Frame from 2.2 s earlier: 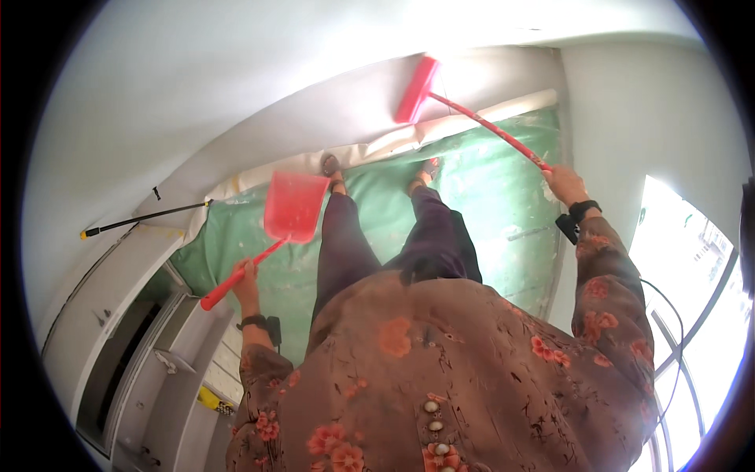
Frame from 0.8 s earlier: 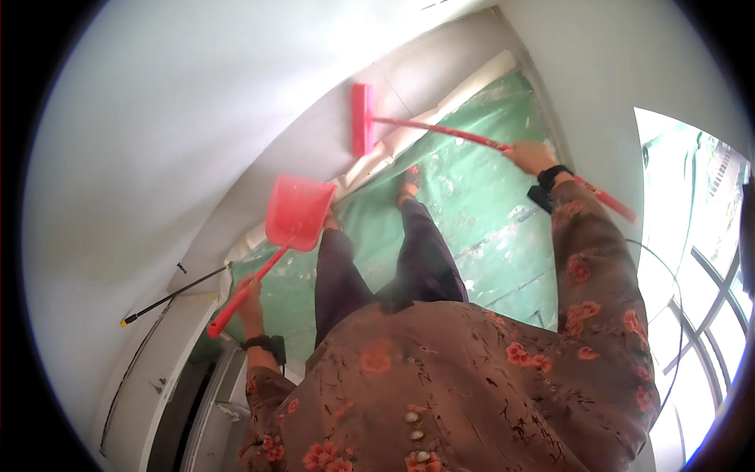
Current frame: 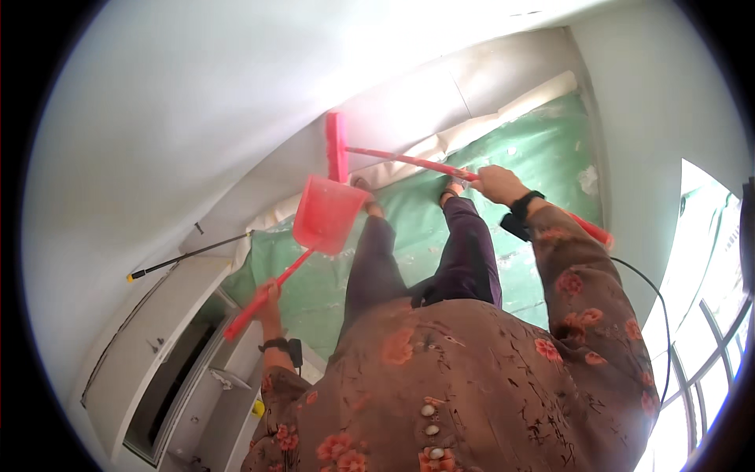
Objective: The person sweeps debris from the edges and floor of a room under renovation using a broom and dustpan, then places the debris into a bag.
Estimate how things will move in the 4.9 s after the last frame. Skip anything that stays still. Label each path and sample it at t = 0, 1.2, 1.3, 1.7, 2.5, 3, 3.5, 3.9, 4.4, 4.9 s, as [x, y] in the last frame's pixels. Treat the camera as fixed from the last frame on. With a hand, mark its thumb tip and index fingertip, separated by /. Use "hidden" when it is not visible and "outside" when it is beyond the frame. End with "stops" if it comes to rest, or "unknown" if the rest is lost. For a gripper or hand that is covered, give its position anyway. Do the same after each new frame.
red long-handled broom: [407, 158] [523, 130] [543, 122] [564, 124] [571, 109] [562, 105] [583, 99] [601, 97] [530, 118] [546, 123]
red long-handled dustpan: [324, 224] [358, 181] [360, 179] [370, 169] [396, 137] [428, 113] [466, 106] [490, 79] [482, 74] [478, 79]
left hand: [274, 281]/[274, 277] [285, 236]/[285, 232] [286, 235]/[286, 230] [291, 226]/[290, 220] [313, 176]/[314, 171] [347, 146]/[348, 143] [396, 125]/[397, 123] [442, 94]/[443, 92] [462, 83]/[461, 82] [451, 93]/[452, 91]
right hand: [476, 180]/[483, 178] [584, 167]/[590, 168] [599, 165]/[604, 166] [614, 194]/[618, 199] [625, 164]/[629, 169] [617, 160]/[621, 167] [633, 169]/[634, 178] [620, 187]/[615, 200] [540, 212]/[540, 219] [560, 233]/[553, 246]

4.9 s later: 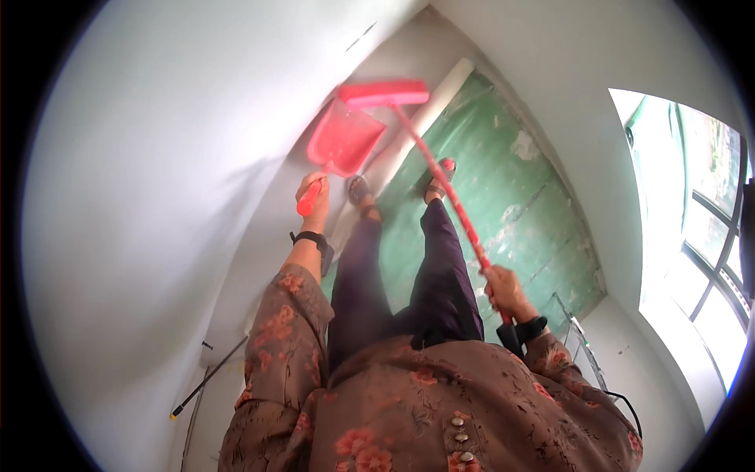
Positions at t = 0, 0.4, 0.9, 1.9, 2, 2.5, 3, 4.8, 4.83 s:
red long-handled broom: [427, 153] [445, 161] [452, 124] [416, 134] [404, 151] [424, 145] [402, 158] [450, 87] [443, 94]
red long-handled dustpan: [342, 144] [341, 145] [331, 149] [330, 149] [332, 150] [322, 170] [293, 231] [329, 230] [327, 231]
left hand: [324, 175]/[323, 174] [331, 178]/[330, 175] [315, 182]/[314, 181] [312, 179]/[312, 178] [312, 177]/[312, 177] [282, 238]/[281, 234] [258, 324]/[255, 320] [287, 354]/[286, 349] [287, 356]/[286, 351]
right hand: [485, 265]/[485, 277] [490, 262]/[499, 264] [494, 222]/[496, 236] [464, 228]/[475, 233] [467, 245]/[478, 248] [525, 248]/[527, 244] [529, 219]/[532, 216] [572, 115]/[578, 114] [571, 118]/[577, 117]

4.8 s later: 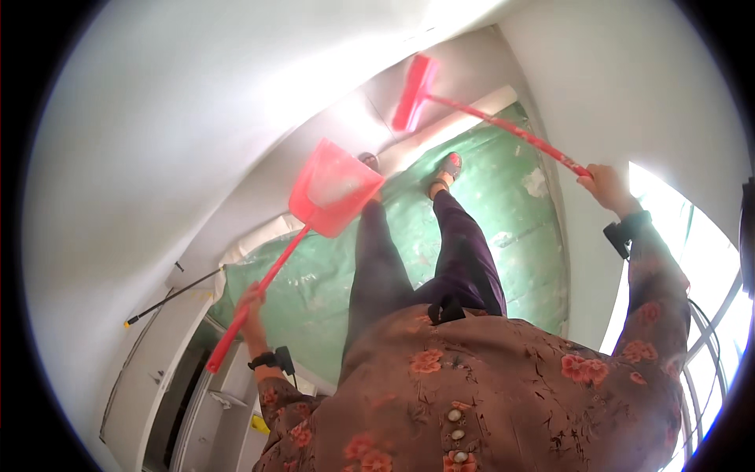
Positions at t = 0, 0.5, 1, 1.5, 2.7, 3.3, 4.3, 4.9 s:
red long-handled broom: [475, 112] [404, 146] [496, 111] [448, 145] [479, 185] [481, 144] [509, 139] [517, 230]
red long-handled dustpan: [329, 196] [316, 207] [351, 177] [350, 178] [349, 173] [348, 174] [381, 159] [388, 175]
left hand: [256, 295]/[257, 291] [250, 311]/[251, 309] [261, 280]/[263, 275] [264, 289]/[265, 284] [253, 281]/[254, 276] [254, 267]/[255, 260] [265, 245]/[266, 237] [263, 229]/[266, 222]
right hand: [581, 175]/[587, 176] [476, 158]/[486, 157] [569, 186]/[573, 190] [517, 217]/[523, 224] [550, 282]/[553, 286] [549, 216]/[553, 226] [547, 244]/[547, 251] [506, 319]/[498, 330]

